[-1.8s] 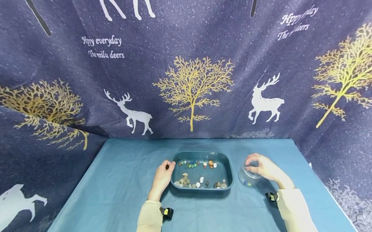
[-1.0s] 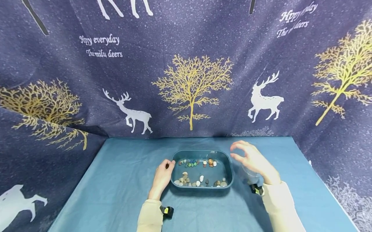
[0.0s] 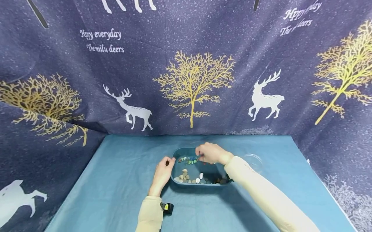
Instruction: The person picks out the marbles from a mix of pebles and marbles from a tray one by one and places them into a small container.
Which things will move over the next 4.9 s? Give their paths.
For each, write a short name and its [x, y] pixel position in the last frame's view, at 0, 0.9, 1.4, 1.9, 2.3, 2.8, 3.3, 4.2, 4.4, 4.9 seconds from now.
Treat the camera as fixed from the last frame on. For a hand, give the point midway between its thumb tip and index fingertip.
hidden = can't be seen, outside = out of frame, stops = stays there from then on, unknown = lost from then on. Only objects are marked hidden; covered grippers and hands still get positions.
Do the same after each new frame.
dark glass marble: [197, 160] [195, 159] [194, 158] [198, 156] [205, 155] [220, 153] [243, 152] [247, 164] hidden hidden
right hand: [197, 158] [198, 161] [193, 161] [196, 160] [204, 157] [220, 155] [243, 155] [247, 161] [248, 160] [239, 153]

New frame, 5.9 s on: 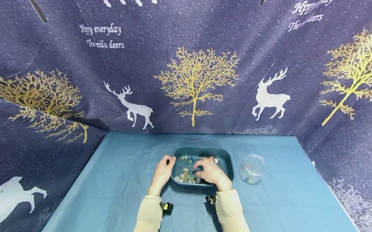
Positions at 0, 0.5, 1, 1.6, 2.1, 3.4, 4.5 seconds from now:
green glass marble: [192, 179] [192, 176] [194, 171] [203, 160] [212, 157] [250, 163] hidden
right hand: [194, 173] [189, 180] [192, 173] [202, 163] [212, 158] [251, 163] [251, 151]

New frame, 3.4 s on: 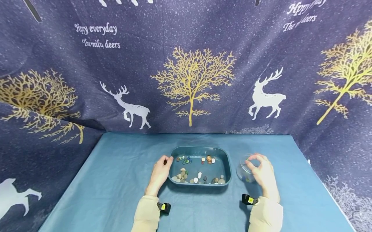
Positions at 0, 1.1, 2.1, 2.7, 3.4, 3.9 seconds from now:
green glass marble: [187, 173] [187, 173] [187, 173] [185, 171] [184, 169] [185, 163]
right hand: [248, 162] [248, 151] [188, 167] [182, 172] [182, 174] [184, 167]

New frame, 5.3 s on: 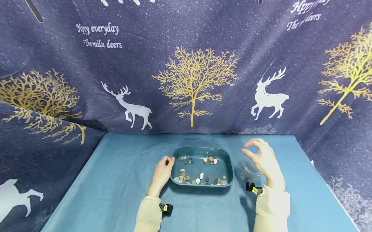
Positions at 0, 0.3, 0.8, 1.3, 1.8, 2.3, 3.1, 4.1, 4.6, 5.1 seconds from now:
green glass marble: [244, 148] [252, 153] [251, 160] [252, 164] hidden hidden hidden hidden hidden hidden
blue glass marble: [192, 162] [192, 162] [192, 162] [192, 162] [192, 162] [192, 162] [192, 162] [190, 162] [192, 156] [205, 150]
right hand: [244, 149] [252, 155] [251, 162] [251, 163] [249, 152] [223, 150] [191, 158] [192, 165] [191, 160] [203, 153]

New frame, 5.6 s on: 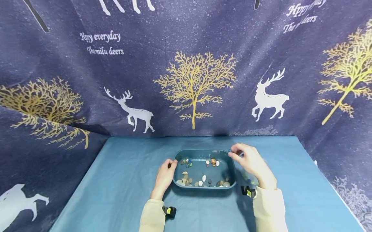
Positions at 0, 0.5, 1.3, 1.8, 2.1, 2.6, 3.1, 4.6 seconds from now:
blue glass marble: [230, 151] [242, 153] [252, 162] [252, 165] hidden hidden hidden hidden
right hand: [229, 153] [242, 154] [251, 165] [252, 168] [252, 167] [254, 159] [243, 154] [189, 160]

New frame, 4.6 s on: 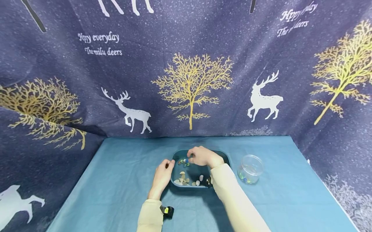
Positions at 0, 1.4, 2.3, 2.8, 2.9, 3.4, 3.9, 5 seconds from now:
yellow-green glass marble: [188, 165] hidden [204, 158] [215, 152] [218, 151] [237, 148] [252, 153] [248, 166]
right hand: [187, 160] [186, 169] [202, 159] [214, 154] [217, 153] [238, 149] [251, 154] [247, 166]

